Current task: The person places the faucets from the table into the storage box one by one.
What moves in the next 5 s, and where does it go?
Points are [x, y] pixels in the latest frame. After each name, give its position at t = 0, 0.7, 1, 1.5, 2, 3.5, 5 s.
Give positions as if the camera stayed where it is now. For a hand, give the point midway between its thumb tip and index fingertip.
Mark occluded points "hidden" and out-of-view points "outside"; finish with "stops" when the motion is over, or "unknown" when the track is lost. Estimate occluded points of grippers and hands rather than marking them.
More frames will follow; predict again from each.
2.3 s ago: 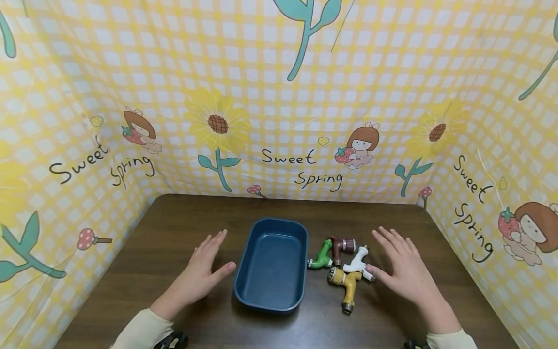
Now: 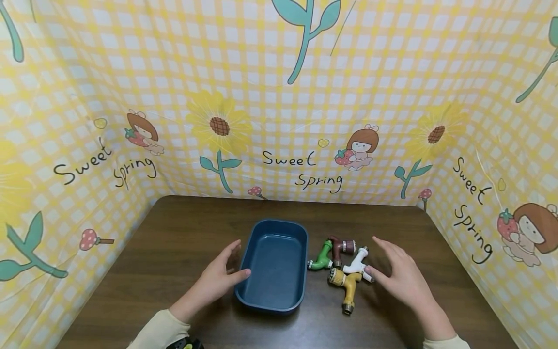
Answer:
right hand: [358, 251] [357, 253] [357, 255] [356, 257] [356, 259] [356, 264] [358, 272]

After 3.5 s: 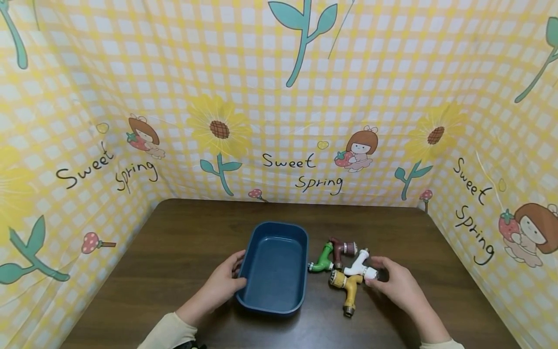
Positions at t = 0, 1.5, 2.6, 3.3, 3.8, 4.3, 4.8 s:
white faucet: [359, 268] [359, 267] [359, 259] [357, 253] [353, 250] [349, 246] [343, 242]
right hand: [357, 266] [359, 273] [359, 264] [357, 258] [353, 254] [349, 250] [344, 246]

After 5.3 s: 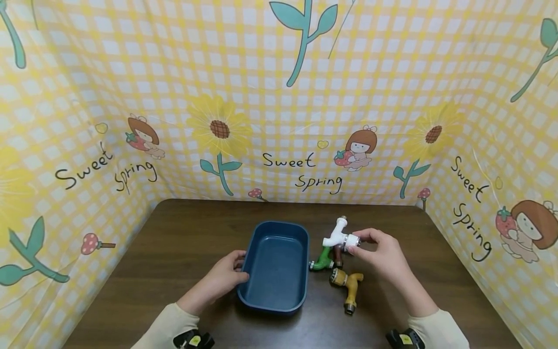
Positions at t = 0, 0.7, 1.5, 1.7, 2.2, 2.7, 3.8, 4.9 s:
white faucet: [338, 238] [330, 235] [320, 233] [319, 232] [315, 231] [309, 230] [297, 232] [285, 231]
right hand: [340, 242] [331, 239] [323, 237] [321, 236] [318, 234] [311, 232] [299, 233] [287, 231]

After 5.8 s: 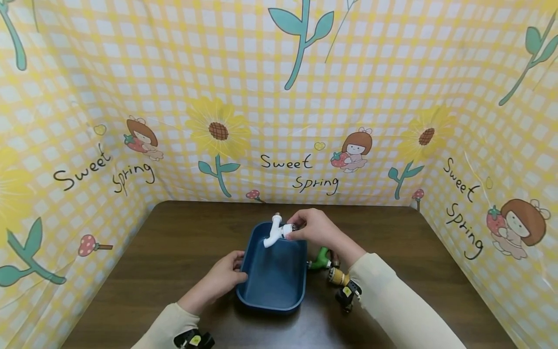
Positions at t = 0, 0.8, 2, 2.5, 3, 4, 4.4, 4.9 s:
white faucet: [276, 233] [272, 239] [266, 244] [265, 246] [263, 247] [262, 250] stops
right hand: [278, 231] [272, 236] [266, 241] [265, 243] [262, 244] [260, 245] stops

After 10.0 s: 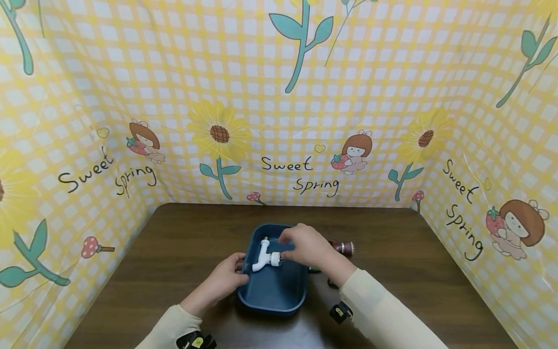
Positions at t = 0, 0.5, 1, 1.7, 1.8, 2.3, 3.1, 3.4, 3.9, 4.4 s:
right hand: [271, 248] [276, 248] [284, 247] [297, 247] [299, 247] [308, 247] [322, 250] [329, 251] [340, 249] [345, 247]

